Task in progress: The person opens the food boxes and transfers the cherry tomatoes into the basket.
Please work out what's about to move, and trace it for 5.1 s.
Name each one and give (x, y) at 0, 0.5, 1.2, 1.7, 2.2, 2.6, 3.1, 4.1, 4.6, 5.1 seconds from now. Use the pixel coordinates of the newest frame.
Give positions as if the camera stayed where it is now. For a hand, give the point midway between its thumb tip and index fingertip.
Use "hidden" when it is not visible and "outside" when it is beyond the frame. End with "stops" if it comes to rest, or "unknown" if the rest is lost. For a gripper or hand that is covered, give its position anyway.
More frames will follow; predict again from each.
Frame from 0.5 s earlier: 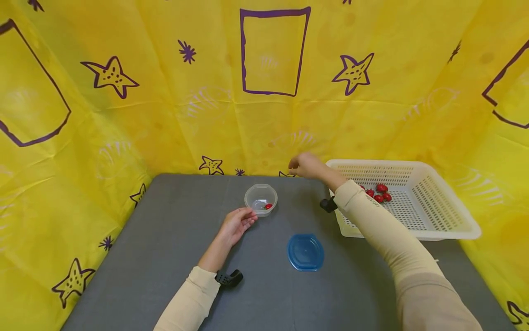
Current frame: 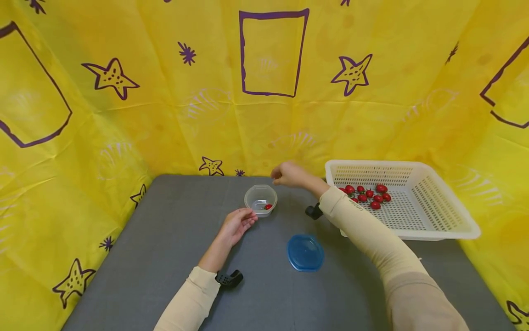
right hand: (269, 183) (260, 195) (256, 206) (259, 208) (259, 207) (255, 204) (261, 195) (300, 173) (324, 170) (351, 170)

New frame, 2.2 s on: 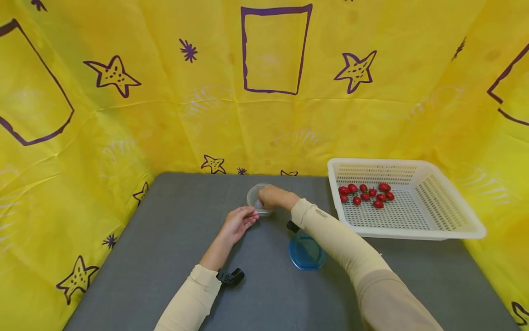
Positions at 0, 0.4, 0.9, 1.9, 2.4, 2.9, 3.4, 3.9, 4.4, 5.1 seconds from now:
red cherry tomato: hidden hidden hidden hidden hidden hidden (380, 180) (388, 189) (394, 197) (399, 204)
right hand: (261, 206) (257, 202) (263, 194) (303, 171) (326, 169) (353, 168) (373, 177) (385, 187) (390, 195) (395, 204)

